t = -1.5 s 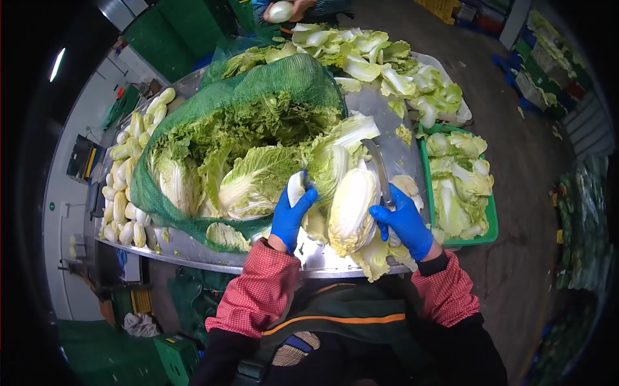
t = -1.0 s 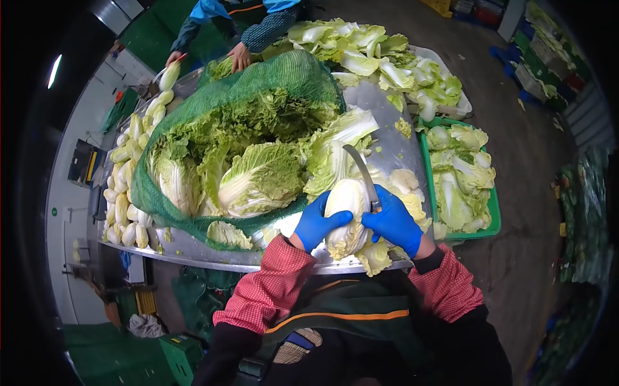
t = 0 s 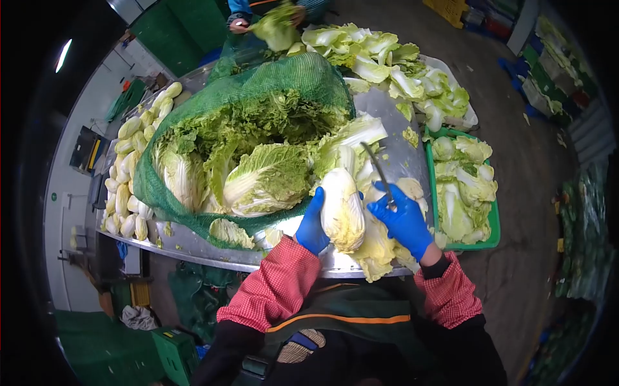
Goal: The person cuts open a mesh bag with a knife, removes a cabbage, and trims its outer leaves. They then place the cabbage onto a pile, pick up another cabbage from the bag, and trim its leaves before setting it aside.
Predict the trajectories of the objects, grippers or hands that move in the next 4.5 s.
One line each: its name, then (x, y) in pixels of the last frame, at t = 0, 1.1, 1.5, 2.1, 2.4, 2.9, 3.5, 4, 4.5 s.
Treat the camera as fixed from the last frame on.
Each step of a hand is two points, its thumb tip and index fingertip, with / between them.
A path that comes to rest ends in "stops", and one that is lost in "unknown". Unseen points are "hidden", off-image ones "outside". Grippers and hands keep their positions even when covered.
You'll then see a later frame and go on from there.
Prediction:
curved knife: (379, 176) (249, 212) (271, 252) hidden hidden hidden hidden hidden (384, 204)
small pale cabbage heart: (341, 209) (210, 266) hidden hidden hidden hidden hidden hidden hidden
large napa cabbage: (268, 179) (268, 179) (268, 179) (268, 179) (268, 179) (268, 179) (257, 227) (298, 211) (343, 200)
bunch of pale yellow cabbage leaves: (385, 236) (385, 236) (385, 236) (408, 226) (467, 206) stops
left hand: (318, 188)/(349, 186) (197, 269)/(211, 268) (226, 267)/(242, 278) (387, 203)/(361, 174) (449, 190)/(439, 166) (248, 216)/(260, 220) (221, 223)/(246, 218) (288, 208)/(271, 175) (344, 211)/(332, 163)
right hand: (365, 208)/(375, 184) (252, 230)/(255, 224) (272, 255)/(267, 244) (359, 240)/(365, 224) (439, 219)/(442, 214) (306, 173)/(311, 159) (273, 204)/(281, 190) (352, 226)/(352, 217) (387, 222)/(384, 212)

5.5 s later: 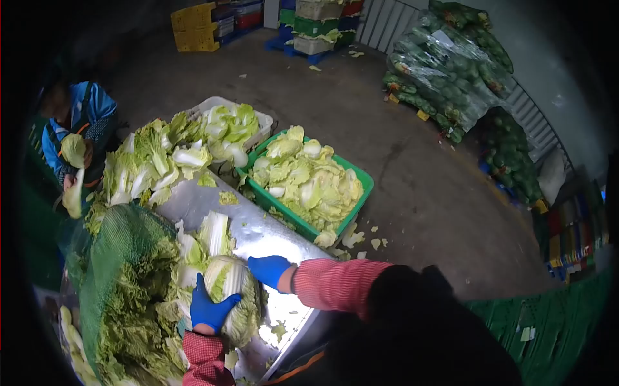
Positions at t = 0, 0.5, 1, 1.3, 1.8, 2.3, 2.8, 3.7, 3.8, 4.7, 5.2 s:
curved knife: (252, 266) (250, 262) (235, 267) (254, 276) (245, 239) (256, 272) (255, 269) (206, 275) (202, 275) (203, 270) (204, 268)
large napa cabbage: (233, 297) (244, 301) (236, 300) (233, 309) (238, 297) (225, 306) (229, 308) (208, 309) (208, 311) (195, 304) (191, 314)
left hand: (237, 299)/(197, 276) (257, 322)/(211, 286) (223, 301)/(204, 290) (188, 305)/(159, 293) (250, 291)/(220, 262) (215, 297)/(190, 282) (212, 308)/(187, 292) (210, 323)/(177, 293) (210, 324)/(177, 295) (203, 310)/(159, 295) (201, 323)/(158, 312)
right hand: (251, 266)/(255, 267) (264, 266)/(266, 264) (241, 289)/(245, 269) (260, 307)/(266, 298) (241, 259)/(246, 244) (269, 294)/(270, 288) (269, 288)/(268, 281) (219, 295)/(217, 278) (210, 297)/(209, 280) (209, 294)/(202, 268) (221, 287)/(217, 282)

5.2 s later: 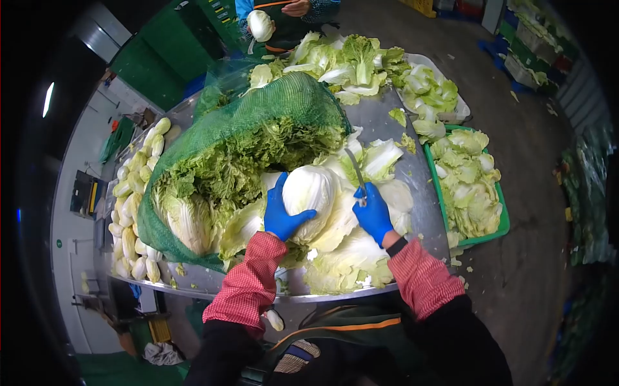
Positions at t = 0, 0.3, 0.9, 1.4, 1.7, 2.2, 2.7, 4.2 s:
curved knife: (359, 177) (322, 214) (311, 189) (302, 171) (322, 191) (321, 181) (325, 201) hidden
large napa cabbage: (309, 201) (312, 206) (313, 205) (297, 222) (282, 217) (300, 215) (288, 224) (328, 234)
left hand: (315, 214)/(283, 176) (325, 227)/(279, 182) (316, 186)/(276, 163) (301, 238)/(272, 201) (274, 226)/(257, 198) (291, 222)/(273, 195) (288, 219)/(266, 191) (332, 249)/(309, 205)
right hand: (358, 202)/(359, 195) (336, 238)/(334, 228) (378, 198)/(389, 174) (301, 195)/(312, 187) (312, 214)/(318, 201) (314, 210)/(319, 185) (326, 230)/(325, 208) (362, 240)/(361, 234)

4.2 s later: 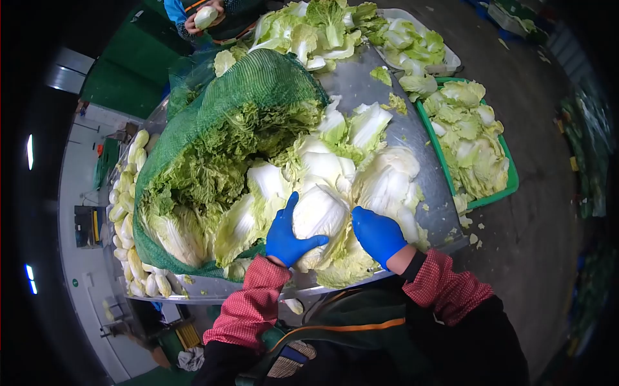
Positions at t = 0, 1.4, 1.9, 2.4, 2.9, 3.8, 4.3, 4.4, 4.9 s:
curved knife: hidden (335, 185) (324, 192) (311, 201) (297, 191) (349, 195) (370, 169) (336, 174) (337, 202)
large napa cabbage: (319, 225) (305, 218) (278, 232) (306, 242) (287, 235) (338, 232) (294, 236) (286, 230) (310, 233)
left hand: (326, 241)/(293, 195) (311, 221)/(287, 180) (236, 222)/(264, 207) (275, 249)/(276, 223) (232, 230)/(269, 198) (340, 253)/(296, 210) (248, 237)/(280, 214) (236, 230)/(276, 201) (317, 258)/(279, 211)
right hand: (359, 224)/(357, 217) (330, 217)/(338, 203) (353, 219)/(358, 197) (318, 249)/(317, 214) (306, 240)/(309, 199) (350, 236)/(351, 206) (372, 207)/(373, 176) (342, 222)/(348, 182) (351, 223)/(350, 226)

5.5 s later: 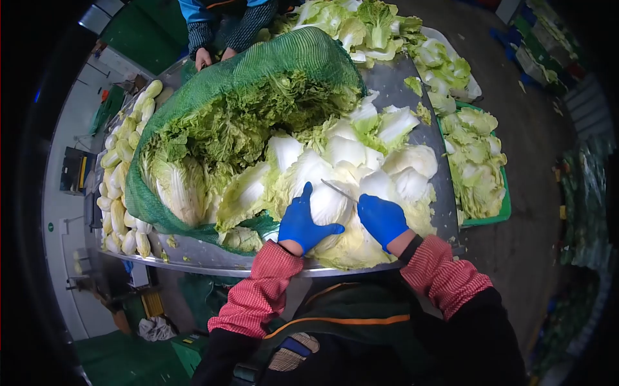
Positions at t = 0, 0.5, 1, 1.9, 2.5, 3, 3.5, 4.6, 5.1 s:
curved knife: (343, 192) (339, 178) (386, 188) (351, 162) (360, 171) (380, 161) (355, 163) (346, 179) (342, 159)
large napa cabbage: (327, 212) (316, 217) (344, 222) (309, 212) (332, 222) (322, 217) (324, 201) (330, 223) (308, 206)
left hand: (341, 229)/(305, 185) (324, 238)/(299, 187) (316, 198)/(293, 172) (265, 204)/(297, 187) (295, 210)/(301, 185) (290, 206)/(320, 199) (280, 192)/(310, 178) (313, 220)/(319, 195) (253, 197)/(299, 181)
right hand: (363, 209)/(365, 208) (350, 213)/(358, 197) (380, 219)/(386, 209) (349, 204)/(354, 165) (361, 217)/(354, 186) (380, 206)/(372, 185) (347, 207)/(346, 177) (350, 227)/(346, 185) (335, 211)/(346, 160)

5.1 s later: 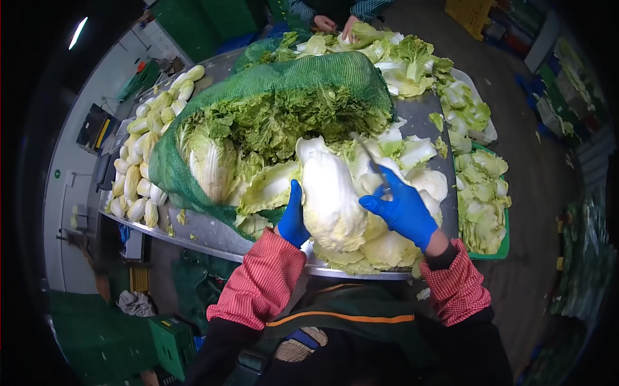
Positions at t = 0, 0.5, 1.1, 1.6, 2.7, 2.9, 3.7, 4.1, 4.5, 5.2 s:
curved knife: (373, 163) (358, 178) (371, 180) (391, 167) (377, 173) (382, 170) (375, 199) (388, 191) (403, 181) (369, 171)
large napa cabbage: (333, 203) (337, 212) (348, 218) (345, 218) (340, 233) (328, 231) (337, 251) (331, 217) (320, 203) (330, 202)
left hand: (291, 181)/(330, 179) (325, 209)/(325, 185) (349, 220)/(337, 188) (316, 198)/(344, 196) (314, 210)/(340, 208) (290, 202)/(339, 193) (334, 227)/(358, 220) (298, 188)/(337, 179) (286, 183)/(323, 171) (293, 182)/(334, 171)
right hand: (361, 203)/(375, 167) (346, 218)/(359, 183) (363, 222)/(368, 193) (381, 201)/(377, 182) (379, 210)/(372, 192) (375, 203)/(382, 170) (373, 216)/(365, 191) (357, 220)/(365, 184) (383, 205)/(391, 188) (361, 195)/(364, 183)

